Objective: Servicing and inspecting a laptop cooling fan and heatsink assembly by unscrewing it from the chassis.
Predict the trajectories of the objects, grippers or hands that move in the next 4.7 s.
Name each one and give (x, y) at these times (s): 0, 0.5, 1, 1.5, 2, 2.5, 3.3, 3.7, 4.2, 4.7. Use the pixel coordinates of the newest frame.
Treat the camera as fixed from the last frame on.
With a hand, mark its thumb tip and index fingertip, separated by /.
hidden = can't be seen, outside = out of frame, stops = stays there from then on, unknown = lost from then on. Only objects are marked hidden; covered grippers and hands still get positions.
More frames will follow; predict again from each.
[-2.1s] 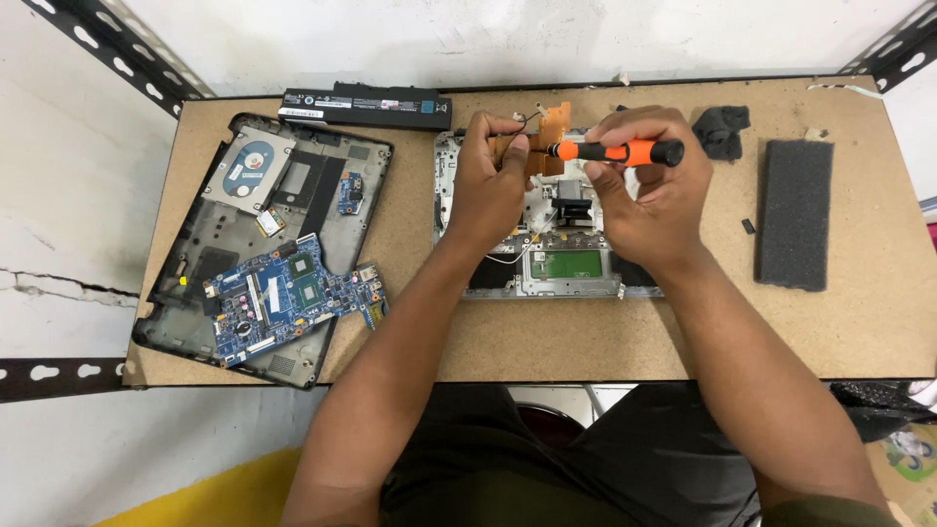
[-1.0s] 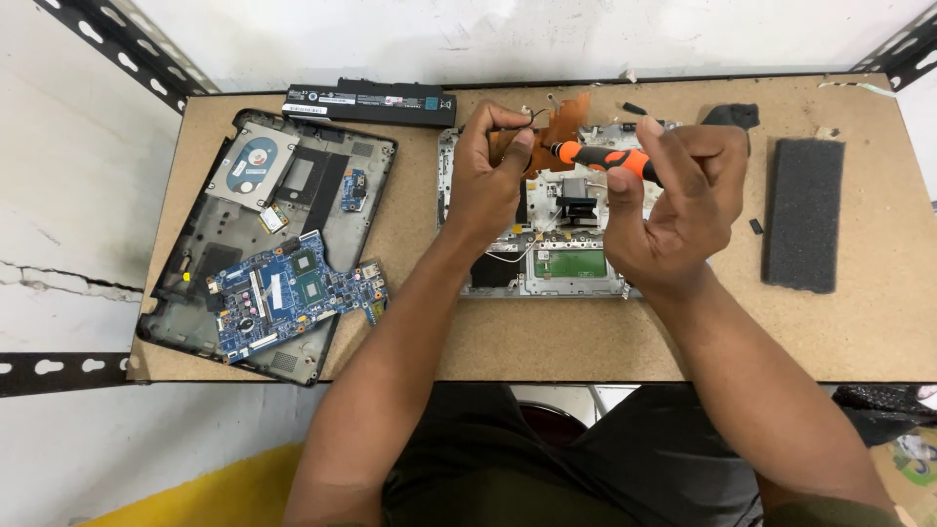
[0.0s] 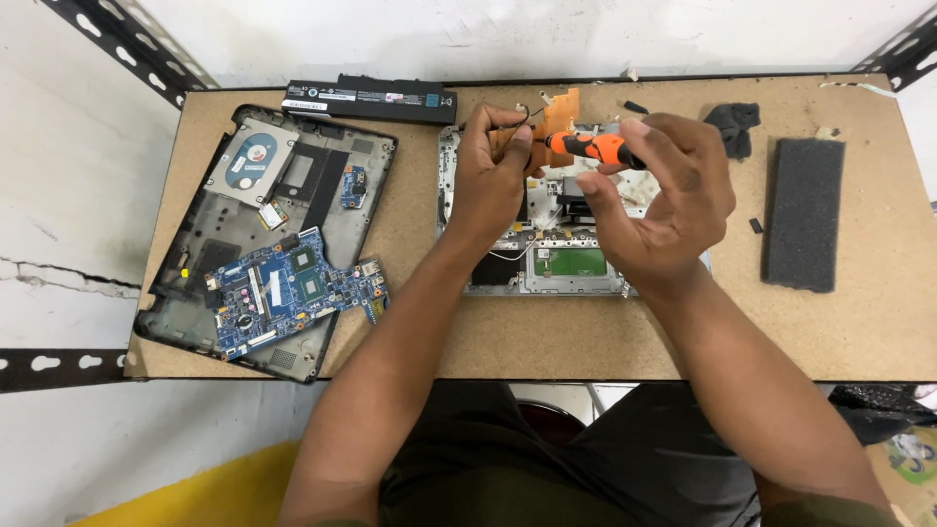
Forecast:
orange and black screwdriver: (597, 148) (607, 145) (616, 155) (611, 152) (606, 152) (627, 168) (636, 170) (651, 173) (646, 143) (633, 151)
copper heatsink and fan assembly: (540, 139) (552, 146) (556, 151) (552, 148) (557, 149) (568, 160) (569, 162) (571, 159) (559, 136) (536, 120)
left hand: (525, 133)/(527, 126) (531, 137)/(536, 131) (544, 142)/(542, 138) (541, 138)/(538, 136) (544, 139)/(542, 137) (556, 149)/(556, 147) (557, 153)/(560, 150) (559, 150)/(559, 146) (557, 148)/(551, 124) (535, 135)/(529, 118)
right hand: (587, 169)/(634, 118) (597, 158)/(631, 108) (587, 161)/(629, 133) (617, 168)/(615, 109) (628, 171)/(603, 120) (589, 166)/(646, 158) (600, 148)/(624, 158) (628, 161)/(621, 170) (626, 144)/(629, 128) (603, 144)/(635, 145)

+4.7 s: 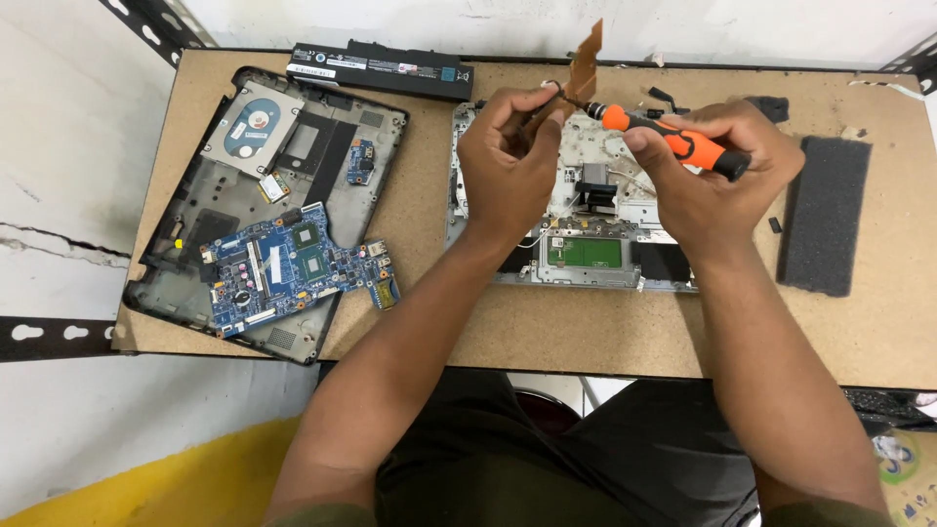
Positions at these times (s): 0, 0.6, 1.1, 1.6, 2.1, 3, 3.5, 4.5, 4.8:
orange and black screwdriver: (666, 138) (643, 123) (646, 121) (670, 125) hidden hidden hidden hidden (650, 125)
copper heatsink and fan assembly: (564, 98) (544, 87) (569, 84) (610, 104) (620, 115) (650, 136) (660, 141) (667, 138) (595, 90)
left hand: (562, 114)/(557, 95) (544, 106)/(547, 90) (561, 112)/(566, 107) (586, 146)/(603, 141) (581, 152)/(614, 148) (597, 180)/(644, 174) (632, 185)/(658, 177) (634, 181)/(662, 174) (580, 138)/(586, 109)
right hand: (635, 128)/(668, 131) (617, 121)/(639, 116) (618, 124)/(650, 112) (630, 136)/(649, 104) (674, 126)/(678, 91) (692, 157)/(713, 157) (720, 109)/(679, 112) (665, 177)/(670, 129) (656, 131)/(644, 132)

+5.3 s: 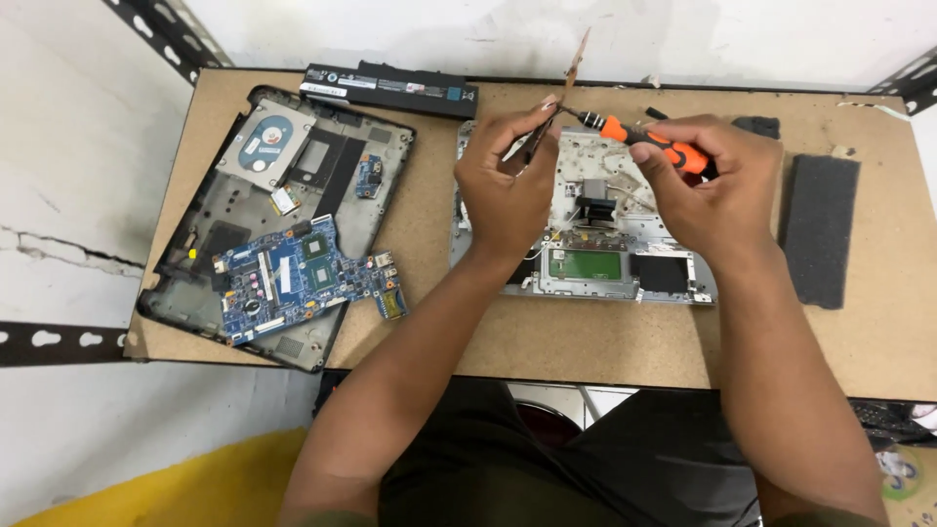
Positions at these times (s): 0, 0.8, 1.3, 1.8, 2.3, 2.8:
orange and black screwdriver: (650, 142) (650, 150) (634, 174) (634, 177) (640, 164) (639, 165)
copper heatsink and fan assembly: (556, 108) (565, 113) (555, 133) (550, 141) stops
left hand: (557, 128)/(552, 107) (567, 134)/(561, 111) (555, 160)/(551, 137) (549, 164)/(544, 144) stops
right hand: (636, 141)/(647, 132) (617, 159)/(650, 128) (621, 159)/(624, 168) (649, 158)/(652, 141) (677, 146)/(675, 131) (682, 138)/(681, 126)

